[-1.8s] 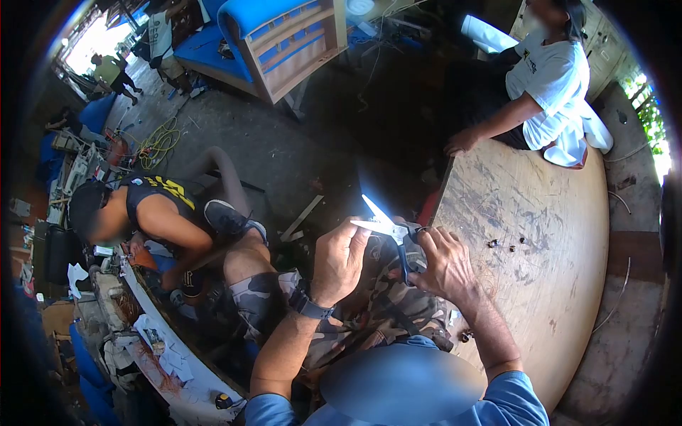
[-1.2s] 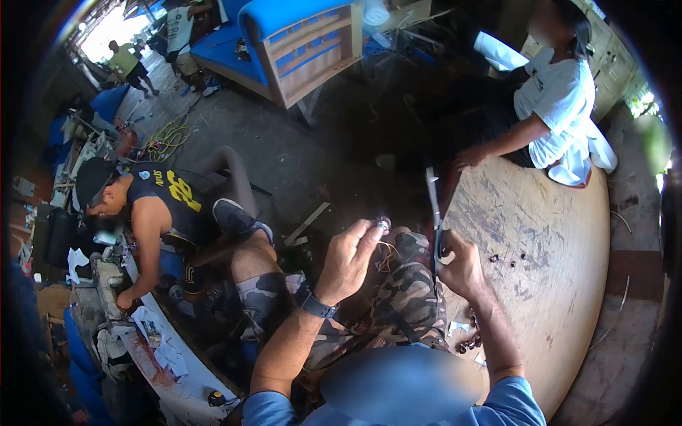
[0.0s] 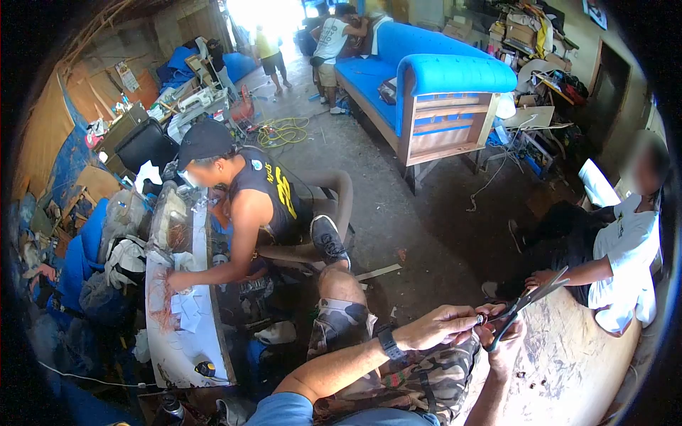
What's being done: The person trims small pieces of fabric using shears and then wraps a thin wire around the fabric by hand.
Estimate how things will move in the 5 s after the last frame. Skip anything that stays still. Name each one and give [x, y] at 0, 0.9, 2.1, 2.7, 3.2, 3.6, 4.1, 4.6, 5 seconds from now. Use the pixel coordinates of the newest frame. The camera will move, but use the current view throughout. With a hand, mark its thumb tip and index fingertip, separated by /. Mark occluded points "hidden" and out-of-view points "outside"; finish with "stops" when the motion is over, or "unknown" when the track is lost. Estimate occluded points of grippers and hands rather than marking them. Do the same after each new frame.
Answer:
black-handled metal shears: [516, 307] [501, 328] [525, 305] [531, 294] [529, 291] [505, 304] [492, 314] [500, 319] [532, 302]
small brown fabric-covered button with wire: [481, 318] [495, 306] [491, 307] [493, 307] [491, 301] [481, 286] [481, 296] [487, 297] [491, 300]
left hand: [473, 318]/[477, 332] [484, 314]/[497, 290] [487, 307]/[486, 308] [490, 308]/[489, 305] [489, 306]/[491, 301] [478, 291]/[479, 287] [483, 298]/[482, 295] [486, 300]/[484, 300] [486, 302]/[487, 310]
right hand: [475, 331]/[493, 311] [495, 342]/[508, 328] [494, 315]/[503, 311] [497, 311]/[507, 305] [497, 307]/[506, 299] [482, 329]/[506, 316] [482, 342]/[505, 317] [490, 346]/[508, 334] [497, 308]/[508, 304]

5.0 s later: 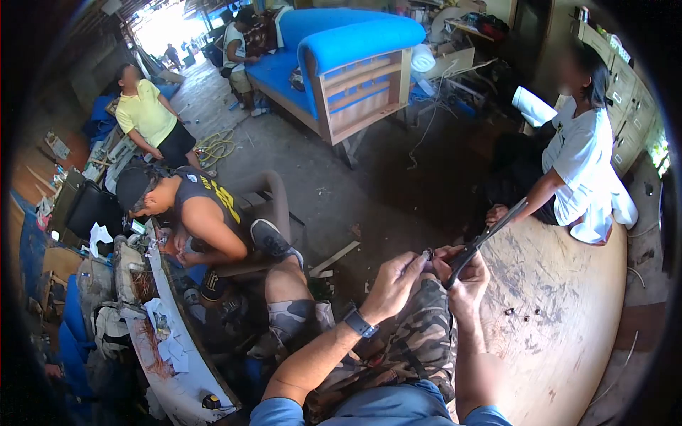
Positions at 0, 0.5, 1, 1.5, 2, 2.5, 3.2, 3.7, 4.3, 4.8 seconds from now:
black-handled metal shears: [476, 244] [470, 245] [472, 240] [464, 231] [418, 259] [423, 267] [426, 295] [403, 276] [406, 267] [411, 273]
small brown fabric-covered button with wire: [428, 255] [427, 264] [424, 257] [421, 250] [399, 240] [403, 238] [317, 209] [308, 208] [391, 194] [406, 191]
left hand: [423, 258]/[429, 266] [425, 267]/[426, 280] [414, 255]/[420, 266] [417, 252]/[420, 246] [397, 243]/[404, 246] [400, 242]/[403, 244] [308, 211]/[322, 208] [300, 212]/[311, 208] [385, 197]/[392, 198] [402, 194]/[408, 197]
right hand: [437, 262]/[450, 253] [436, 264]/[446, 256] [436, 257]/[447, 251] [428, 257]/[438, 247] [401, 294]/[432, 271] [412, 301]/[433, 288] [392, 328]/[413, 316] [387, 286]/[393, 289] [392, 283]/[404, 290] [397, 285]/[403, 292]

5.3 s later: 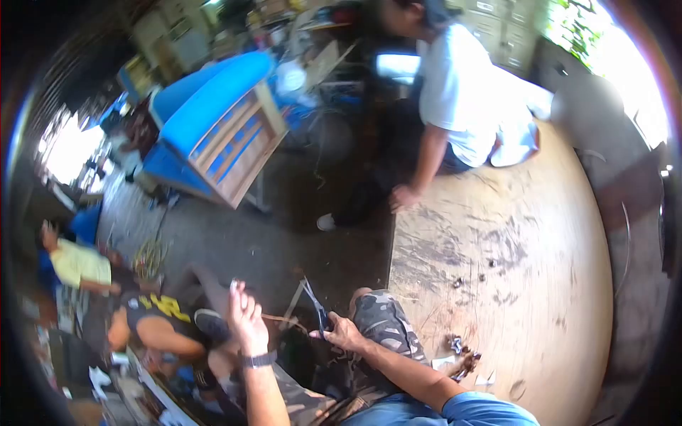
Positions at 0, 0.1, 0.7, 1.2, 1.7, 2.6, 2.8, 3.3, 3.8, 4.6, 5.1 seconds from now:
black-handled metal shears: [320, 310] [321, 306] [287, 296] [319, 307] [317, 319] [371, 303] [367, 308] [330, 330] [335, 323] [345, 304] [354, 310]
small brown fabric-covered button with wire: [235, 285] [229, 289] [290, 313] [342, 302] [340, 301] [380, 306] [379, 302] [352, 309] [348, 308] [348, 307] [354, 310]
left hand: [232, 289]/[242, 281] [224, 294]/[235, 288] [273, 330]/[279, 326] [294, 330]/[307, 331] [295, 338]/[302, 331] [291, 336]/[294, 333] [283, 328]/[279, 325] [317, 334]/[323, 317] [313, 330]/[317, 328] [307, 328]/[309, 326] [314, 333]/[317, 332]
right hand: [315, 332]/[330, 322] [314, 334]/[328, 322] [284, 333]/[283, 312] [303, 336]/[307, 318] [298, 346]/[303, 322] [345, 334]/[354, 318] [347, 327]/[353, 314] [333, 348]/[325, 333] [325, 337]/[326, 328] [324, 334]/[331, 319] [332, 338]/[339, 323]

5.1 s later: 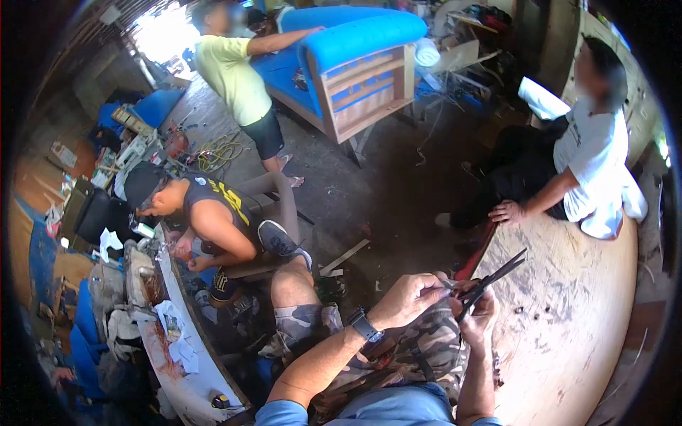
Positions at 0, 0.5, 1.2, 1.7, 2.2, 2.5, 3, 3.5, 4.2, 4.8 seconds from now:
black-handled metal shears: [485, 283] [554, 313] [542, 358] [513, 391] [511, 386] [496, 381] [522, 366] [512, 359] [507, 352] [504, 319]
small brown fabric-covered button with wire: [453, 288] [529, 322] stops
small brown fabric-covered button with wire: hidden hidden hidden hidden [491, 379] [493, 377] [497, 372] [492, 362] [484, 346] [476, 331]
left hand: [445, 290]/[442, 290] [483, 279]/[476, 279] [497, 313]/[497, 310] [474, 383]/[474, 381] [481, 388]/[485, 381] [477, 394]/[490, 390] [495, 368]/[488, 376] [490, 360]/[484, 337] [491, 357]/[492, 356] [471, 327]/[474, 324]
right hand: [450, 302]/[464, 291] [533, 320]/[538, 319] [527, 364]/[533, 364] [495, 397]/[498, 399] [502, 385]/[497, 383] [489, 382]/[486, 377] [509, 367]/[511, 367] [497, 360]/[498, 357] [488, 359]/[495, 353] [488, 333]/[495, 333]

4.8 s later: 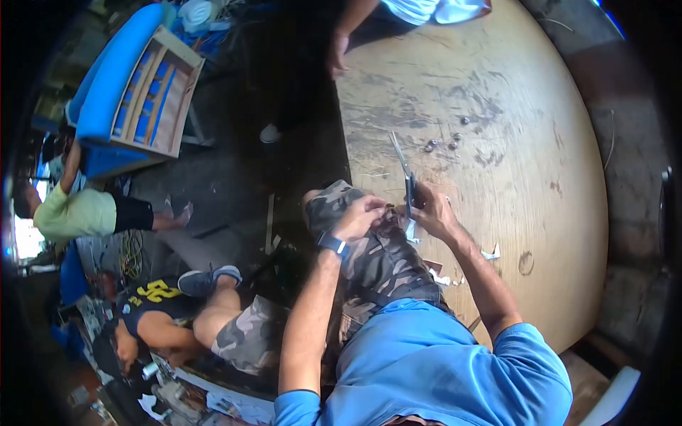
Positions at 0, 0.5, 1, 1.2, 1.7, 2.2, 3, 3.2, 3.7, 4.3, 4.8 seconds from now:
black-handled metal shears: [408, 178] [413, 240] [405, 237] [404, 236] [431, 203] [385, 139] [258, 234] [244, 221] [244, 165] [223, 178] [227, 207]
small brown fabric-covered button with wire: [390, 212] [385, 213] [384, 211] [384, 210] [382, 207] [334, 190] [245, 267] [232, 254] [214, 231] [220, 234] [226, 236]
left hand: [383, 211]/[386, 204] [382, 219]/[379, 205] [380, 220]/[375, 204] [380, 220]/[375, 204] [371, 205]/[378, 192] [280, 238]/[303, 168] [235, 275]/[218, 252] [206, 254]/[219, 219] [222, 244]/[225, 243] [221, 253]/[219, 249] [230, 247]/[230, 234]
right hand: [401, 208]/[413, 199] [429, 247]/[417, 269] [414, 245]/[408, 262] [411, 245]/[406, 261] [417, 234]/[419, 226] [342, 232]/[343, 184] [259, 273]/[252, 254] [245, 262]/[232, 240] [241, 220]/[238, 197] [228, 228]/[224, 213] [227, 242]/[226, 226]

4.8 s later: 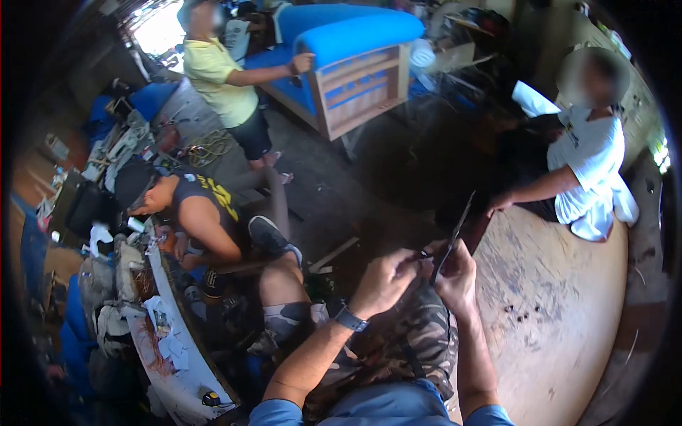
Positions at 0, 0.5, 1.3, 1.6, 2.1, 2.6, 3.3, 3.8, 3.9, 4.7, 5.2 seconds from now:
black-handled metal shears: [451, 245] [454, 248] [443, 249] [472, 233] [447, 236] [461, 224] [464, 225] [429, 266] [426, 274] [430, 265] [438, 276]
small brown fabric-covered button with wire: [422, 256] [420, 262] [420, 260] [428, 255] [408, 259] [425, 256] [426, 259] [400, 237] [404, 239] [406, 258] [411, 266]
left hand: [415, 264]/[417, 255] [415, 265]/[415, 263] [415, 264]/[413, 259] [420, 258]/[417, 271] [396, 238]/[390, 223] [422, 262]/[422, 264] [419, 261]/[423, 268] [392, 245]/[404, 243] [396, 246]/[407, 243] [412, 260]/[416, 255] [415, 268]/[417, 266]
right hand: [425, 261]/[433, 252] [423, 263]/[431, 260] [427, 266]/[435, 260] [440, 254]/[450, 245] [418, 260]/[428, 255] [434, 253]/[444, 241] [438, 256]/[445, 241] [417, 304]/[443, 278] [414, 311]/[444, 282] [423, 311]/[453, 275] [436, 312]/[460, 284]

